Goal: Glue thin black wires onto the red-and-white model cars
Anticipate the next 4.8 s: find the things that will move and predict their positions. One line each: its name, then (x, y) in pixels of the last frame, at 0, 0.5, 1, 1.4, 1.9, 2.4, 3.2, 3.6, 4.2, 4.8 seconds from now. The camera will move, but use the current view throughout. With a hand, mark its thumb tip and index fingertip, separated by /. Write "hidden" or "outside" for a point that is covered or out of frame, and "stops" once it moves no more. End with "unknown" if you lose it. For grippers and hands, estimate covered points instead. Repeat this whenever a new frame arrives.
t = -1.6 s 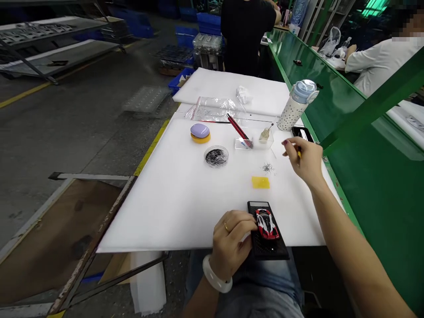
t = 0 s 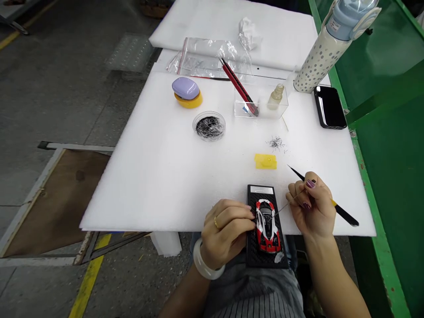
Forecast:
red-and-white model car on black base: (266, 226) (267, 227) (273, 225) (272, 222) (267, 213) (264, 214) (263, 215) (264, 215) (266, 213) (269, 212)
black tweezers with yellow band: (326, 198) (328, 199) (363, 85) (322, 82) (330, 128) (305, 132) (312, 158) (310, 160) (325, 180) (311, 201)
thin glue needle with black tip: (284, 208) (285, 208) (315, 69) (293, 73) (283, 74) stops
left hand: (255, 225)/(255, 227) (255, 224)/(255, 227) (259, 227)/(261, 229) (250, 221)/(260, 225) (239, 210)/(255, 216) (239, 211)/(252, 216) (240, 209)/(251, 217) (239, 209)/(250, 217) (243, 209)/(254, 215) (246, 212)/(254, 214)
right hand: (303, 179)/(312, 196) (307, 178)/(316, 197) (346, 36)/(341, 63) (299, 51)/(300, 71) (307, 116)/(300, 116) (285, 137)/(292, 139) (288, 158)/(294, 161) (283, 161)/(292, 162) (304, 173)/(308, 178) (299, 200)/(303, 208)

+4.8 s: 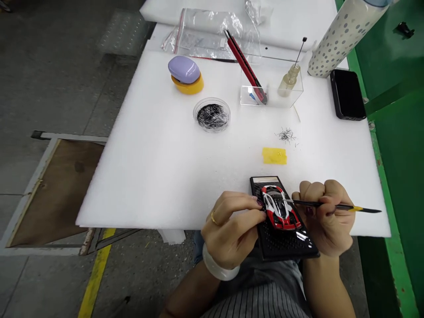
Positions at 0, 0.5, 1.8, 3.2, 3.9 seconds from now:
red-and-white model car on black base: (282, 215) (280, 214) (280, 214) (320, 213) (414, 192)
black tweezers with yellow band: (335, 206) (327, 202) (325, 202) (390, 233) outside
left hand: (255, 213)/(265, 216) (256, 212)/(263, 216) (257, 211)/(264, 216) (313, 215)/(323, 231) (294, 210)/(295, 216)
right hand: (321, 204)/(322, 213) (315, 200)/(319, 208) (312, 202)/(317, 210) (348, 221)/(352, 217) (423, 203)/outside

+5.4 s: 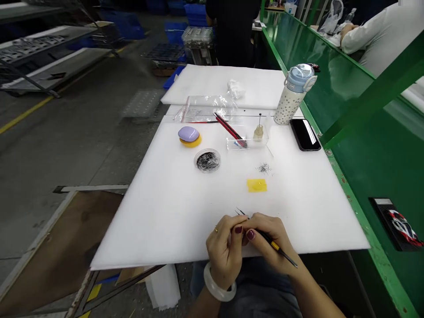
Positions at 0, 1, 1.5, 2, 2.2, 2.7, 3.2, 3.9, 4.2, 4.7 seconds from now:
black tweezers with yellow band: (268, 239) (267, 241) (282, 230) (323, 196) (314, 203) (319, 213) (321, 212) (293, 156) (293, 157) (297, 156)
left hand: (237, 225)/(248, 221) (236, 226)/(248, 224) (231, 215)/(234, 213) (227, 219)/(235, 214) (230, 221)/(235, 222) (232, 221)/(232, 229) (231, 221)/(234, 225) stops
right hand: (247, 234)/(232, 234) (246, 235)/(236, 239) (275, 221)/(256, 203) (296, 191)/(293, 196) (289, 195)/(286, 200) (293, 197)/(290, 207) (292, 196)/(291, 200) (275, 157)/(282, 163) stops

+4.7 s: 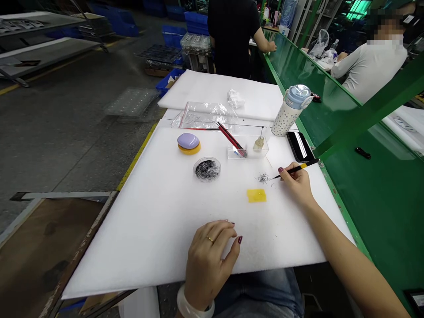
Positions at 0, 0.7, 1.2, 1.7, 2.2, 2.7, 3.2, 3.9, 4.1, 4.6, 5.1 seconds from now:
black tweezers with yellow band: (295, 169) (297, 172) (304, 173) (306, 175) (306, 172) (303, 174) (305, 174) (296, 173) (297, 173) (295, 173) (305, 172)
left hand: (233, 234)/(236, 238) (232, 233)/(237, 238) (234, 231)/(236, 236) (233, 229)/(236, 235) (234, 230)/(235, 237) (234, 235)/(236, 237) (236, 222)/(234, 235) (235, 227)/(236, 235) stops
right hand: (276, 168)/(283, 175) (282, 168)/(286, 177) (291, 169)/(292, 177) (294, 169)/(297, 175) (291, 168)/(294, 175) (286, 172)/(290, 180) (287, 173)/(289, 180) (280, 172)/(286, 177) (280, 171)/(287, 176) (276, 172)/(284, 178) (286, 170)/(292, 177)

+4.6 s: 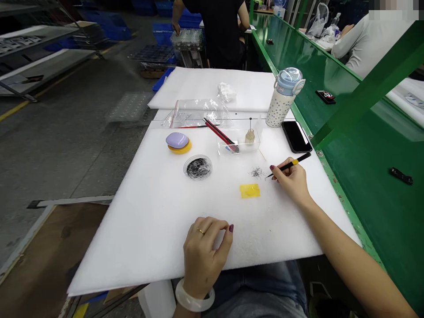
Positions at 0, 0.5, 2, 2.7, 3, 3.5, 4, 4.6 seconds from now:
black tweezers with yellow band: (289, 165) (300, 163) (365, 168) (292, 176) (289, 176) (291, 175) (292, 175) (277, 189)
right hand: (269, 165)/(279, 171) (280, 162)/(287, 168) (343, 150)/(348, 164) (267, 172)/(282, 178) (264, 174)/(278, 179) (265, 172)/(280, 177) (269, 168)/(279, 174) (262, 181)/(255, 181)

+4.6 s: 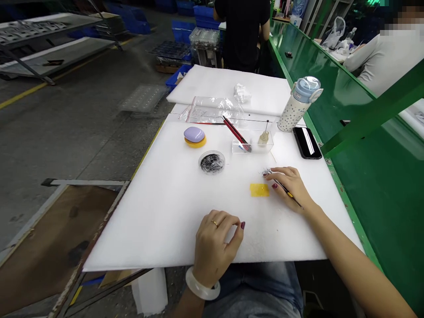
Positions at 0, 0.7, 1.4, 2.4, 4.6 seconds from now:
black tweezers with yellow band: (286, 191) (252, 149) (251, 147) (293, 163) (400, 196)
red-and-white model car on black base: (345, 123) (345, 123) (345, 123) (345, 123) (370, 182)
left hand: (238, 221)/(240, 228) (238, 222)/(239, 230) (239, 224)/(239, 232) (239, 224)/(241, 232) (254, 227)/(255, 228)
right hand: (273, 182)/(265, 181) (236, 158)/(237, 160) (232, 154)/(237, 157) (278, 164)/(281, 169) (372, 187)/(395, 193)

